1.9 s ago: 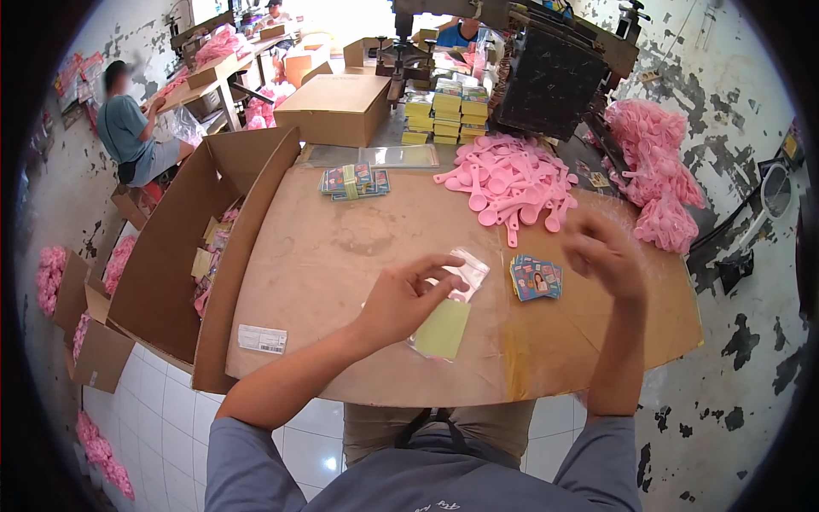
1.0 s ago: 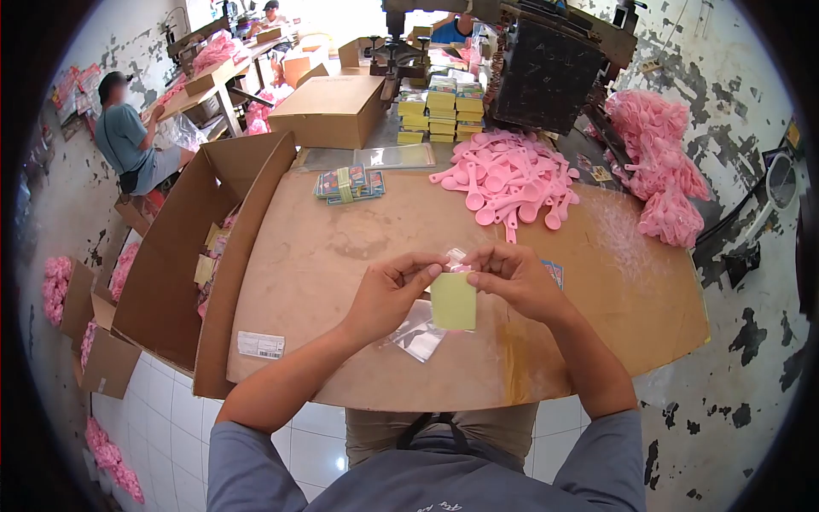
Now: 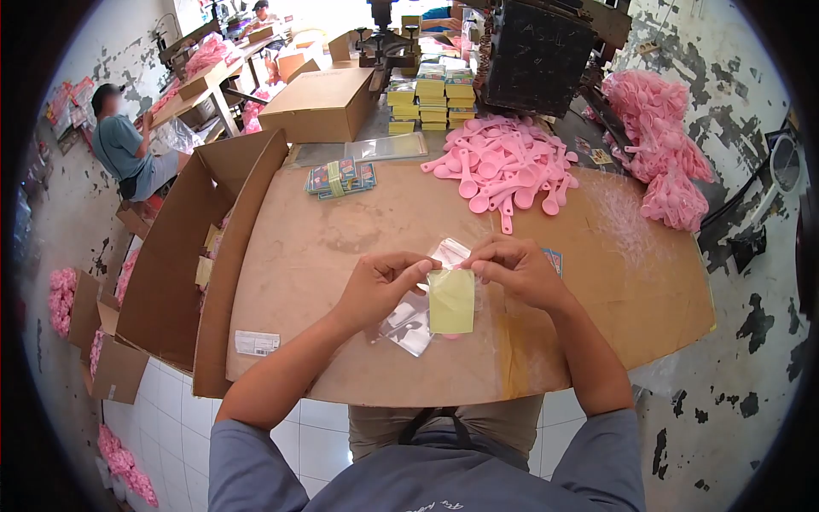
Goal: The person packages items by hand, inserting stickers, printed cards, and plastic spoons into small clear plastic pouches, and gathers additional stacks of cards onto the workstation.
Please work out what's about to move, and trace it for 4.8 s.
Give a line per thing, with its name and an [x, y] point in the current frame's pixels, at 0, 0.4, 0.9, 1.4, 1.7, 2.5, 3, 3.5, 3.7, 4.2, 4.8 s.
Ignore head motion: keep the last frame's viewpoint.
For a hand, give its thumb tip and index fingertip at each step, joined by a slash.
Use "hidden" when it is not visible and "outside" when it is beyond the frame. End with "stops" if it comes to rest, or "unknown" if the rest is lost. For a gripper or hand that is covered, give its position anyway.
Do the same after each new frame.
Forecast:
clear pouch packed with yellow-backed card and pink spoon: [450, 301] [450, 301] [448, 286] [275, 163] hidden hidden hidden hidden hidden hidden hidden
left hand: [429, 271]/[437, 264] [429, 269]/[435, 260] [426, 261]/[430, 245] [257, 197]/[269, 183] [320, 348]/[302, 316] [325, 395]/[319, 376] [324, 396]/[317, 377] [343, 425]/[313, 413] [374, 447]/[365, 440] [367, 447]/[365, 451] [368, 447]/[369, 454]
right hand: [475, 269]/[464, 266] [473, 274]/[463, 263] [468, 292]/[459, 272] [495, 258]/[485, 242] [508, 303]/[504, 278] [529, 391]/[536, 361] [526, 398]/[535, 363] [528, 403]/[533, 368] [524, 405]/[529, 370] [513, 405]/[526, 368] [513, 410]/[523, 374]

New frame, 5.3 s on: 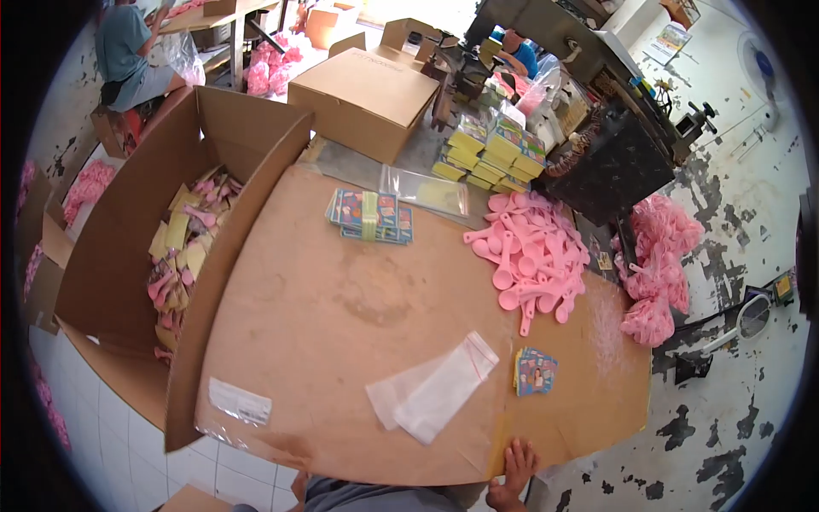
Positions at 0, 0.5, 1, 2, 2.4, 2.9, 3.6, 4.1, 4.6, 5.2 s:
clear plastic pouch: [447, 388] [447, 388] [447, 388] [447, 388] [447, 388] [447, 388] [447, 388] [447, 388] [448, 382] [444, 357]
blue printed card with yellow back: [537, 374] [537, 374] [537, 374] [537, 374] [537, 374] [537, 374] [537, 374] [537, 374] [540, 371] [525, 359]
right hand: [490, 477]/[509, 448] [490, 477]/[510, 450] [485, 481]/[500, 455] [517, 480]/[524, 466] [519, 482]/[529, 462] [504, 479]/[515, 459] [514, 479]/[519, 458] [557, 419]/[574, 395] [550, 372]/[557, 355] [543, 354]/[539, 343]

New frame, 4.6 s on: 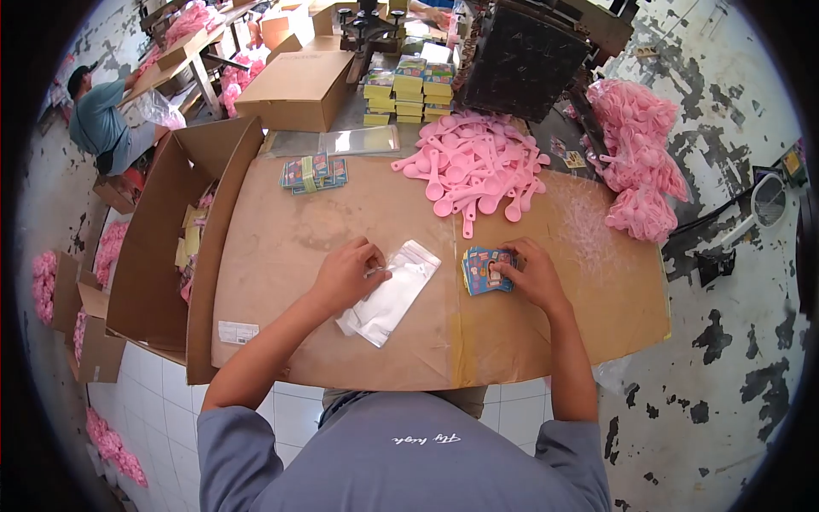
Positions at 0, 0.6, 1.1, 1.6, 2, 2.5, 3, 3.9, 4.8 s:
clear plastic pouch: [394, 289] [382, 265] [372, 271] [373, 269] [376, 274] [382, 277] [380, 274] [411, 205] [407, 211]
blue printed card with yellow back: [491, 270] [449, 253] [431, 249] [437, 240] [426, 257] [408, 256] [380, 276] [410, 207] [406, 213]
pink plastic spoon: hidden hidden hidden hidden hidden hidden hidden [486, 143] [426, 181]
left hand: [388, 277]/[377, 265] [386, 252]/[387, 245] [376, 257]/[375, 252] [389, 257]/[387, 238] [394, 267]/[394, 240] [396, 271]/[396, 245] [388, 267]/[391, 243] [429, 187]/[436, 168] [421, 183]/[433, 175]
right hand: [497, 268]/[503, 251] [459, 243]/[457, 235] [439, 242]/[440, 234] [448, 231]/[449, 222] [436, 248]/[435, 235] [422, 251]/[425, 233] [410, 269]/[406, 264] [496, 132]/[520, 91] [448, 158]/[452, 130]

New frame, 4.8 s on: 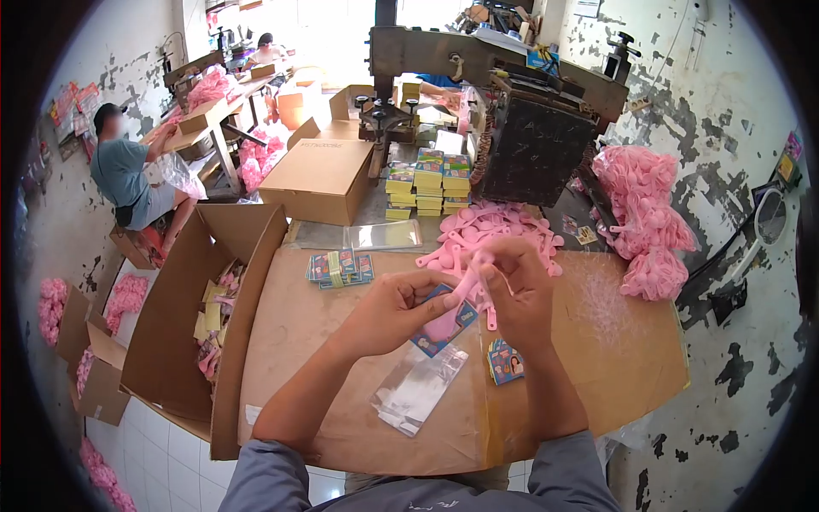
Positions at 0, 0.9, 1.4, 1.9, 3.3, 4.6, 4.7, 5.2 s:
clear plastic pouch: [443, 320] [458, 315] [456, 328] hidden [448, 299] [441, 287] [440, 288] hidden
blue printed card with yellow back: [442, 321] [458, 315] [456, 333] hidden [448, 302] [441, 287] [440, 289] hidden
left hand: [456, 296]/[465, 285] [461, 337]/[481, 300] [454, 305]/[460, 290] [447, 308]/[449, 278] [430, 272]/[435, 254] [420, 270]/[424, 244] [419, 291]/[423, 277] [183, 206]/[153, 207]
right hand: [481, 272]/[483, 244] [482, 302]/[476, 290] [485, 279]/[484, 260] [461, 281]/[457, 267] [469, 283]/[459, 261] [466, 296]/[458, 260] [466, 298]/[457, 261] [515, 277]/[510, 251]

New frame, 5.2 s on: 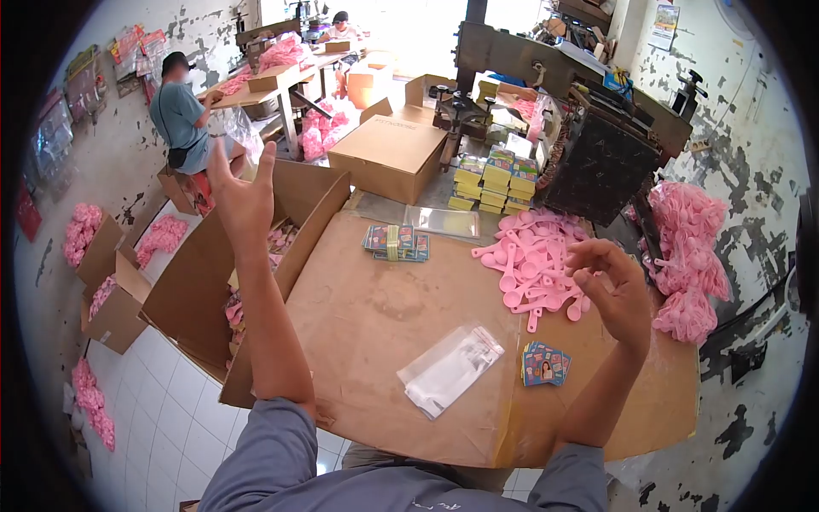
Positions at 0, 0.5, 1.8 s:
clear plastic pouch: [457, 370] [455, 366] [472, 291]
blue printed card with yellow back: [546, 366] [546, 366] [548, 261]
left hand: [262, 145]/[229, 140] [464, 337]/[452, 321] [496, 282]/[499, 259]
right hand: [575, 275]/[575, 250] [555, 350]/[556, 333] [569, 264]/[571, 245]

